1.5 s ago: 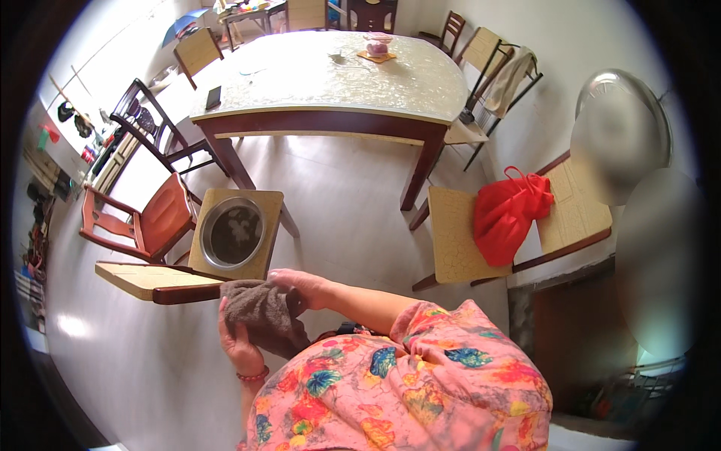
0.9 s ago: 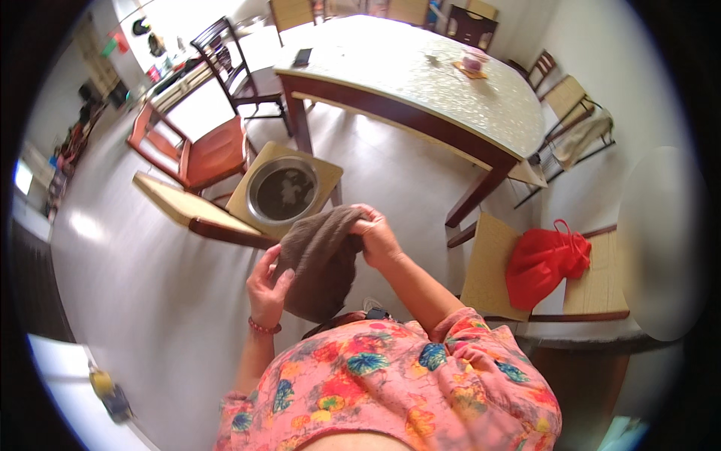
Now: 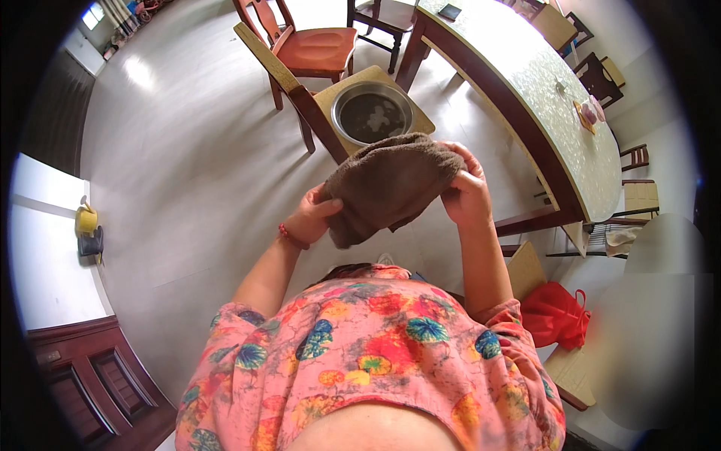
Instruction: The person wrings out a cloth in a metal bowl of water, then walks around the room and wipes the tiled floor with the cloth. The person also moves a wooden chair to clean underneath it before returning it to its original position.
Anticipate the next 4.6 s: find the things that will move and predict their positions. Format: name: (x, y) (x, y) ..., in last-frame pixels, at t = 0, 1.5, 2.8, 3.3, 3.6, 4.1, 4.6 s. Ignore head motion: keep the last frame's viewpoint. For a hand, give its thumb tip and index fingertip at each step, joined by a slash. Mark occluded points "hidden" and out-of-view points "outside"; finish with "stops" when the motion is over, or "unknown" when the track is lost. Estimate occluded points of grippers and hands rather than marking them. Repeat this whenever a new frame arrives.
brown cloth: (386, 185) (349, 208) (235, 243) (160, 262) (153, 247) (113, 190) (103, 169)
left hand: (340, 201)/(353, 182) (333, 176)/(343, 159) (181, 256)/(186, 251) (142, 257)/(144, 247) (133, 237)/(134, 229) (124, 180)/(116, 183) (102, 162)/(106, 162)
right hand: (446, 173)/(439, 143) (367, 234)/(360, 226) (323, 233)/(313, 226) (261, 251)/(252, 249) (250, 239)/(248, 232) (139, 162)/(135, 164) (113, 150)/(112, 147)

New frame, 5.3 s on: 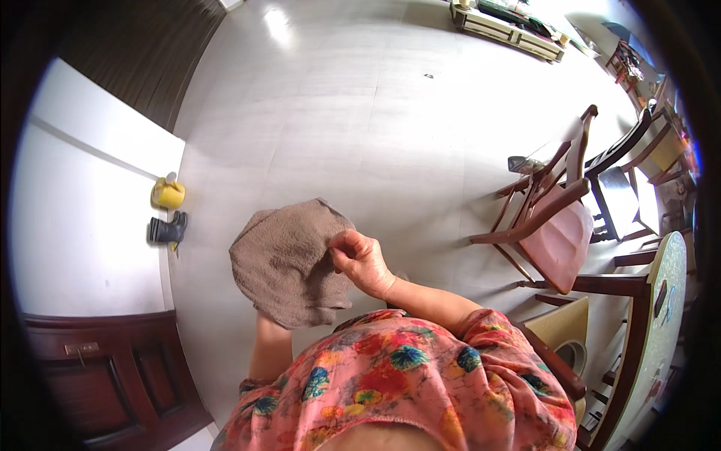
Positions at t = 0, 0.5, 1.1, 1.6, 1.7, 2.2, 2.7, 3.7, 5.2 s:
brown cloth: (291, 262) (295, 178) (281, 86) (286, 50) (287, 38) (293, 23) (304, 5) outside outside
left hand: (293, 258)/(287, 242) (291, 159)/(290, 151) (284, 76)/(288, 73) (284, 41)/(288, 43) (283, 32)/(288, 33) (280, 15)/(288, 14) outside outside outside
right hand: (333, 251)/(331, 248) (364, 169)/(361, 171) (461, 198)/(462, 196) (386, 102)/(388, 105) (355, 69)/(358, 77) (320, 15)/(309, 25) (335, 1)/(333, 3) outside outside

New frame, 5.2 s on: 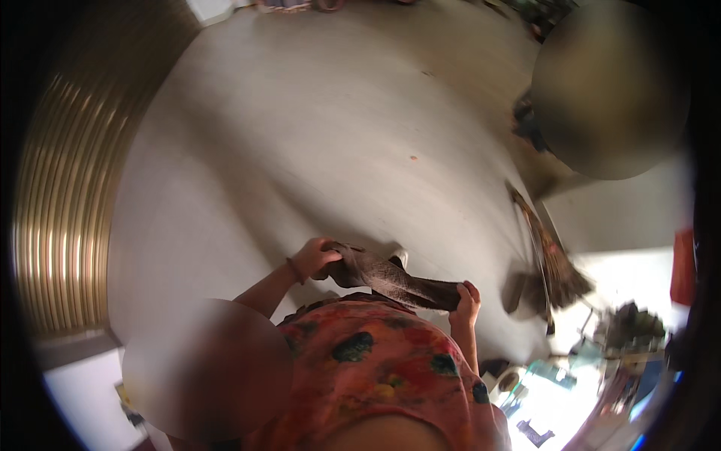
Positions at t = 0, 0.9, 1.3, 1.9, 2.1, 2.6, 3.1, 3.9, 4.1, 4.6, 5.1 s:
brown cloth: (390, 281) (401, 165) (374, 140) (312, 198) (277, 221) (205, 279) (197, 367) (196, 431) outside outside outside
left hand: (341, 257)/(342, 253) (354, 147)/(355, 149) (334, 135)/(330, 139) (293, 226)/(290, 231) (253, 254)/(256, 258) (192, 313)/(193, 315) (213, 397)/(220, 400) outside outside outside outside
right hand: (459, 286)/(464, 280) (464, 165)/(466, 164) (432, 117)/(432, 119) (332, 134)/(328, 132) (289, 142)/(289, 143) (202, 215)/(201, 215) (169, 345)/(169, 344) (169, 405)/(169, 404) (181, 434)/(182, 433) outside outside

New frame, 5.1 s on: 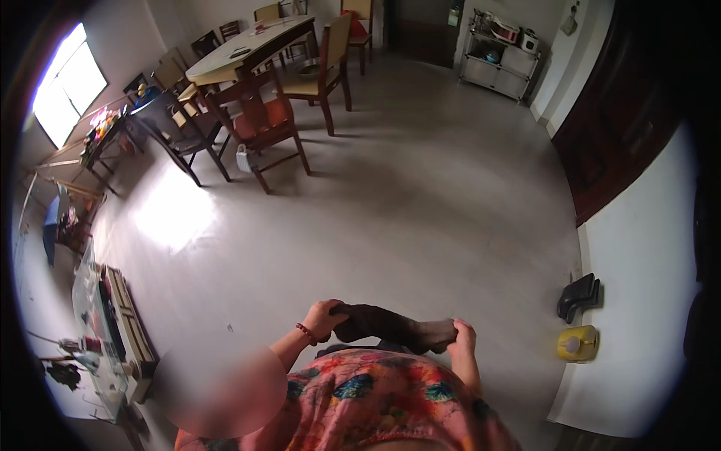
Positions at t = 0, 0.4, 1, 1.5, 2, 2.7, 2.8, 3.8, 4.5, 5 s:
brown cloth: (391, 327) (405, 237) (443, 163) (430, 108) (426, 80) (400, 52) (399, 51) (357, 43) (330, 56) (330, 92)
left hand: (346, 315)/(343, 306) (358, 235)/(355, 231) (411, 138)/(408, 134) (402, 97)/(397, 97) (402, 69)/(400, 70) (381, 50)/(377, 51) (380, 49)/(376, 50) (353, 42)/(350, 45) (324, 59)/(320, 58) (331, 97)/(322, 101)
right hand: (455, 322)/(457, 318) (462, 231)/(463, 228) (487, 179)/(485, 179) (465, 113)/(464, 113) (460, 85)/(459, 86) (419, 50)/(418, 51) (417, 49)/(416, 50) (365, 40)/(363, 41) (342, 52)/(340, 52) (353, 83)/(349, 81)

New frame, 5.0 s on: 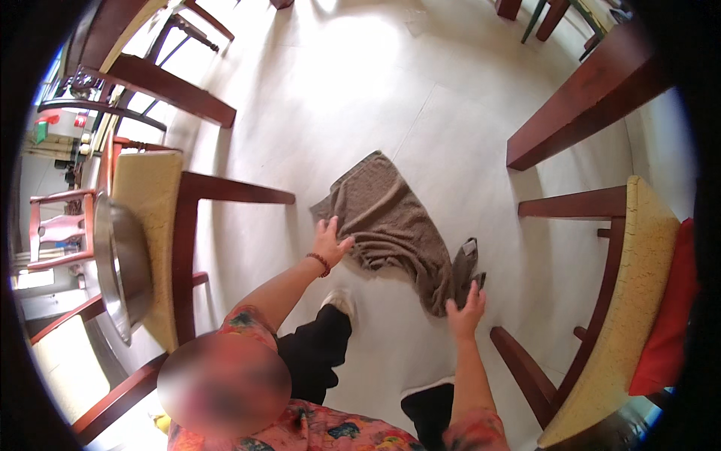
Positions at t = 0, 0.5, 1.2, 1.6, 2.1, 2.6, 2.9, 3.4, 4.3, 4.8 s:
brown cloth: (394, 229) (412, 235) (463, 179) (343, 123) (355, 192) (395, 185) (397, 167) (389, 114) (319, 105) (330, 108)
left hand: (353, 241)/(335, 216) (383, 219)/(389, 211) (470, 164)/(481, 154) (338, 110)/(320, 101) (370, 213)/(362, 199) (375, 142)/(376, 140) (389, 159)/(376, 131) (380, 90)/(377, 73) (282, 96)/(277, 90) (315, 101)/(299, 95)
right hand: (452, 301)/(472, 283) (437, 295)/(447, 276) (417, 253)/(433, 229) (386, 194)/(382, 164) (427, 264)/(422, 253) (427, 252)/(431, 237) (393, 219)/(405, 192) (380, 152)/(389, 130) (344, 121)/(341, 105) (341, 122)/(340, 103)

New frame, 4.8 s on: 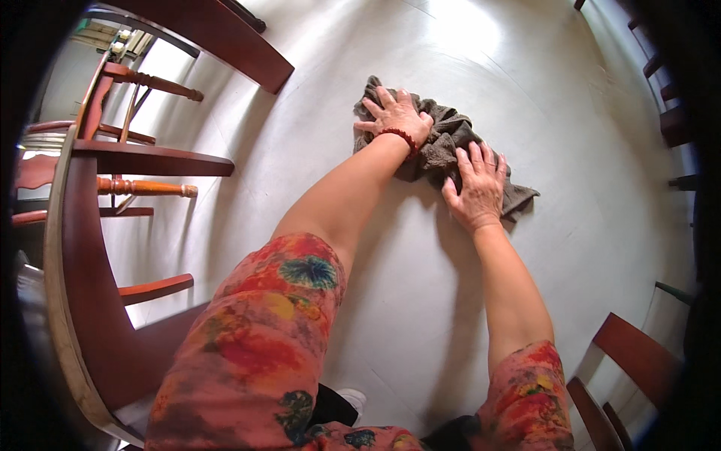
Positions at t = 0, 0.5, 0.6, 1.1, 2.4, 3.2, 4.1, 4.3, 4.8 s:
brown cloth: (443, 144) (445, 313) (438, 334) (499, 295) (481, 352) (407, 156) (382, 176) (389, 175) (419, 180)
left hand: (424, 118)/(400, 93) (447, 291)/(462, 274) (443, 317)/(459, 306) (447, 206)/(442, 182) (504, 302)/(518, 306) (347, 94)/(329, 72) (278, 122)/(243, 130) (298, 109)/(267, 114) (397, 134)/(372, 112)
right hand: (453, 181)/(464, 150) (448, 348)/(455, 331) (441, 374)/(446, 358) (531, 383)/(543, 366) (443, 394)/(450, 379) (435, 230)/(450, 200) (440, 236)/(453, 206) stops

